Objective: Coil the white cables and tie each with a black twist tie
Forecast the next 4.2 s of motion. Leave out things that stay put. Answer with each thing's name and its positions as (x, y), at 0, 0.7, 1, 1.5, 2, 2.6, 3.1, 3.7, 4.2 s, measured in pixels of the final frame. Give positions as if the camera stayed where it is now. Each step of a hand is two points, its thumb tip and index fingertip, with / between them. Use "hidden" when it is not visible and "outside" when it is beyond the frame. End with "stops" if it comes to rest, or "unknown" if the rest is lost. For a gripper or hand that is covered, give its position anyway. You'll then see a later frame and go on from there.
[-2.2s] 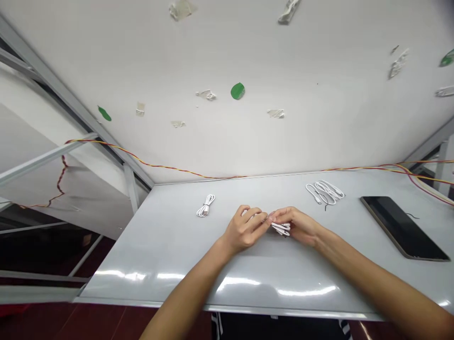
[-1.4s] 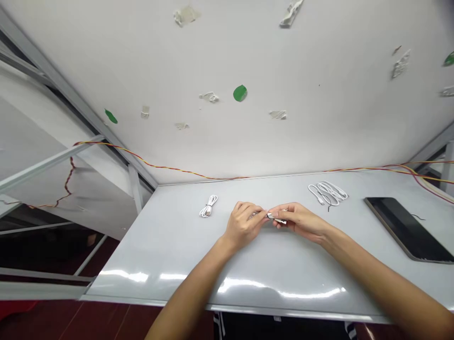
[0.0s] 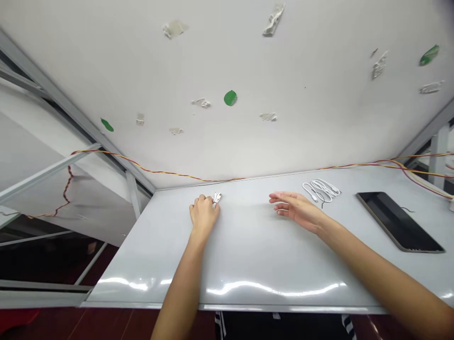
white cable bundle: (214, 200) (211, 199) (211, 200) (212, 200) (213, 200) (214, 200) (234, 205) (254, 215) (257, 217)
left hand: (215, 204)/(213, 204) (212, 203)/(211, 203) (212, 203)/(210, 203) (211, 206)/(210, 203) (213, 206)/(212, 209) (212, 205)/(212, 208) (235, 208)/(237, 207) (261, 214)/(263, 211) (263, 220)/(265, 219)
right hand: (277, 194)/(272, 198) (307, 179)/(308, 177) (309, 184)/(313, 180) (313, 191)/(314, 188) (312, 191)/(313, 189) (311, 191)/(313, 189) (273, 203)/(270, 193) (268, 213)/(256, 209) (269, 217)/(259, 214)

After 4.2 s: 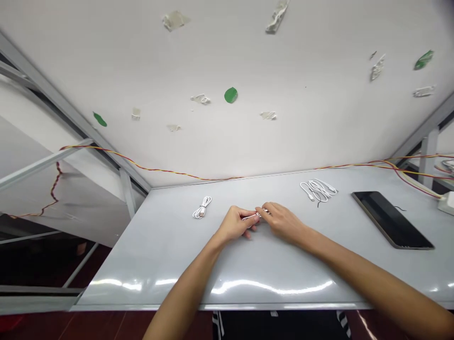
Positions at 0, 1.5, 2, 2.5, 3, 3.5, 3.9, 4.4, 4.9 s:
white cable bundle: (255, 215) (258, 217) (255, 231) (258, 230) (257, 237) (260, 233) (260, 231) (262, 219) (245, 203)
left hand: (262, 218)/(264, 217) (262, 215)/(259, 228) (261, 230)/(262, 235) (261, 228)/(265, 237) (263, 236)/(268, 239) (266, 232)/(270, 235) (266, 231)/(269, 237) (263, 227)/(266, 216) (242, 209)/(244, 208)
right hand: (268, 215)/(257, 213) (275, 215)/(265, 218) (264, 220)/(262, 223) (267, 222)/(259, 222) (267, 228)/(258, 227) (269, 226)/(260, 224) (269, 224)/(260, 224) (274, 214)/(261, 213) (276, 203)/(263, 197)

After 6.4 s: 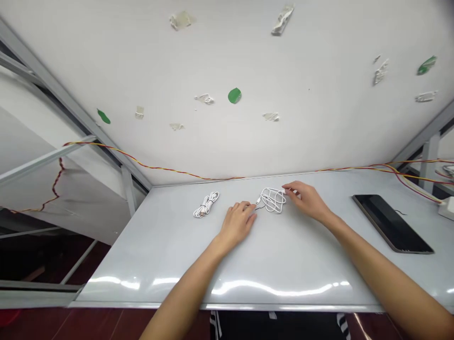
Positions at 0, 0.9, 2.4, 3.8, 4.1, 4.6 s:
white cable: (272, 199) (277, 199) (271, 230) (285, 212) (280, 226) (269, 226)
black twist tie: (260, 208) hidden (232, 205) stops
left hand: (254, 215)/(257, 207) (242, 203)/(244, 201) (268, 217)/(269, 217) (174, 194)/(170, 198) (230, 212)/(224, 215) (268, 216)/(268, 230)
right hand: (286, 190)/(280, 188) (296, 190)/(297, 189) (275, 217)/(265, 216) (382, 162)/(389, 172) (321, 197)/(332, 202) (265, 221)/(270, 222)

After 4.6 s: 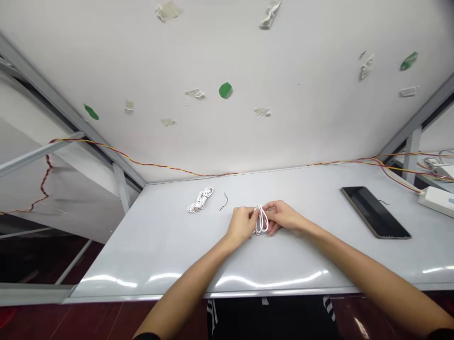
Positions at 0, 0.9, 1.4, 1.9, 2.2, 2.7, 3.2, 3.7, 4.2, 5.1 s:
white cable: (261, 220) (256, 204) (250, 210) (239, 205) (255, 213) (263, 224) (268, 216) (255, 198) (267, 217) (254, 200)
black twist tie: (225, 201) (225, 201) (225, 201) (242, 195) (261, 201) (263, 215) (269, 203) (279, 193) (269, 225) (248, 203)
left hand: (260, 210)/(261, 223) (265, 208)/(265, 209) (257, 212)/(256, 214) (243, 208)/(242, 212) (266, 216)/(266, 220) (276, 235)/(275, 222) (273, 220)/(277, 223) (255, 202)/(260, 206) (265, 215)/(267, 221) (252, 200)/(248, 210)
right hand: (257, 215)/(262, 216) (265, 203)/(263, 199) (260, 220)/(251, 197) (259, 206)/(256, 209) (262, 202)/(261, 209) (270, 207)/(268, 215) (278, 203)/(271, 205) (277, 187)/(275, 192) (262, 211)/(266, 216) (258, 220)/(252, 212)

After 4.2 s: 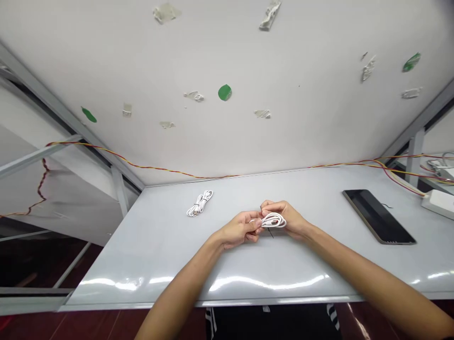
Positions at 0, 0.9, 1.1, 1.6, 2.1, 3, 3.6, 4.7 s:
white cable: (268, 221) (252, 204) (255, 206) (257, 211) (259, 211) (261, 210) (219, 197) (219, 197)
black twist tie: (270, 230) (248, 207) (251, 208) (255, 211) (258, 214) (234, 204) (222, 199) (222, 199)
left hand: (266, 220)/(268, 225) (252, 203)/(248, 214) (257, 206)/(254, 216) (259, 212)/(267, 214) (264, 224)/(263, 212) (256, 218)/(266, 216) (255, 218)/(254, 204) (259, 223)/(255, 204)
right hand: (263, 215)/(267, 220) (258, 225)/(252, 216) (263, 218)/(254, 219) (265, 213)/(258, 217) (267, 218)/(262, 224) (262, 209)/(263, 216) (262, 217)/(259, 198) (262, 220)/(257, 200)

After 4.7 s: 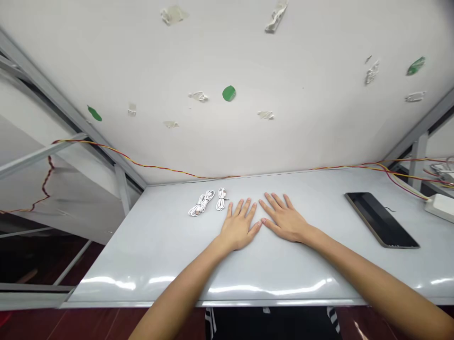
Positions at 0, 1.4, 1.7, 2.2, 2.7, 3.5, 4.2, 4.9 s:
white cable: (221, 199) (221, 199) (230, 199) (262, 206) (257, 213) (258, 214) stops
black twist tie: (223, 199) hidden (232, 202) (260, 207) (262, 217) (263, 211) (267, 200) (291, 186)
left hand: (261, 224)/(257, 205) (242, 207)/(239, 199) (231, 205)/(230, 201) (258, 212)/(259, 206) (262, 217)/(261, 200) (261, 212)/(261, 200) (262, 219)/(262, 201) (264, 216)/(259, 201)
right hand: (263, 221)/(259, 201) (263, 221)/(260, 201) (265, 213)/(262, 205) (262, 215)/(259, 219) (265, 219)/(266, 226) (265, 216)/(263, 221) (274, 201)/(274, 205) (267, 204)/(262, 203)

